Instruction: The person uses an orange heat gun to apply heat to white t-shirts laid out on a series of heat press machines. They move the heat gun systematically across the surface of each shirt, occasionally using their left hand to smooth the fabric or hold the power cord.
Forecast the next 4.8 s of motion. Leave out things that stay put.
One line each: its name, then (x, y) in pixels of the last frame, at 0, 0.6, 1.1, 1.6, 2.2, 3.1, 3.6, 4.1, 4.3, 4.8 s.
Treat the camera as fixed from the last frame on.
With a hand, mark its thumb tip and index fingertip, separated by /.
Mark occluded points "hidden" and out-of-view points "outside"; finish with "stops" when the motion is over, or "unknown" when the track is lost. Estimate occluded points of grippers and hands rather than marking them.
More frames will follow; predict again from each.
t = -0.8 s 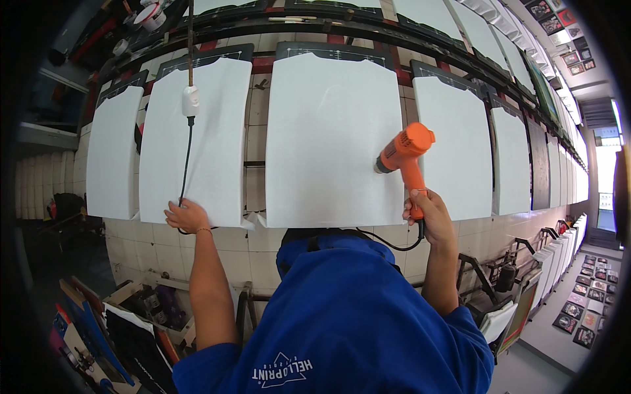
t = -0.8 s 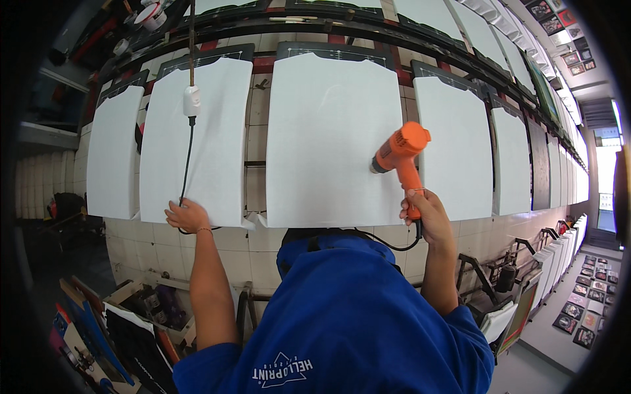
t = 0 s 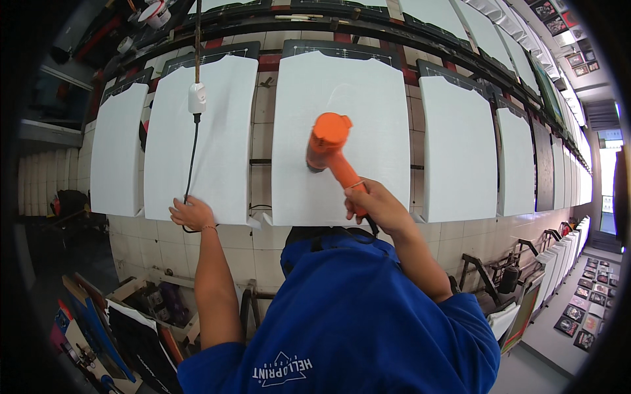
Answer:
orange heat gun: (330, 150) (420, 164) (325, 155) (303, 167) (323, 141) (348, 154) (365, 158) (376, 169) (385, 159) (396, 151)
black power cord with white plug socket: (194, 139) (196, 137) (198, 137) (199, 137) (198, 137) (198, 136) (196, 136) (208, 138) (238, 142) (324, 133)
right hand: (346, 190)/(345, 194) (425, 196)/(419, 203) (345, 194)/(344, 199) (326, 207)/(328, 211) (338, 185)/(339, 190) (365, 198)/(365, 202) (381, 200)/(380, 204) (393, 208)/(391, 212) (395, 202)/(392, 205) (402, 193)/(398, 198)

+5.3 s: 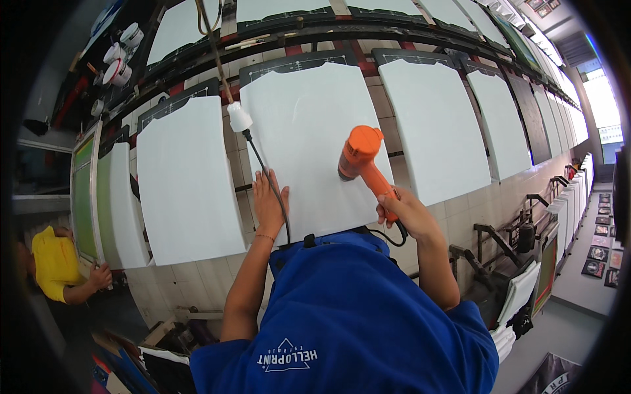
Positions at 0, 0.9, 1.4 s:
orange heat gun: (362, 160) (373, 155) (380, 176)
black power cord with white plug socket: (256, 155) (288, 156) (273, 158)
left hand: (285, 188)/(271, 171) (309, 192)/(304, 169) (298, 157)/(290, 135)
right hand: (379, 197)/(377, 200) (382, 194)/(380, 199) (389, 211)/(388, 216)

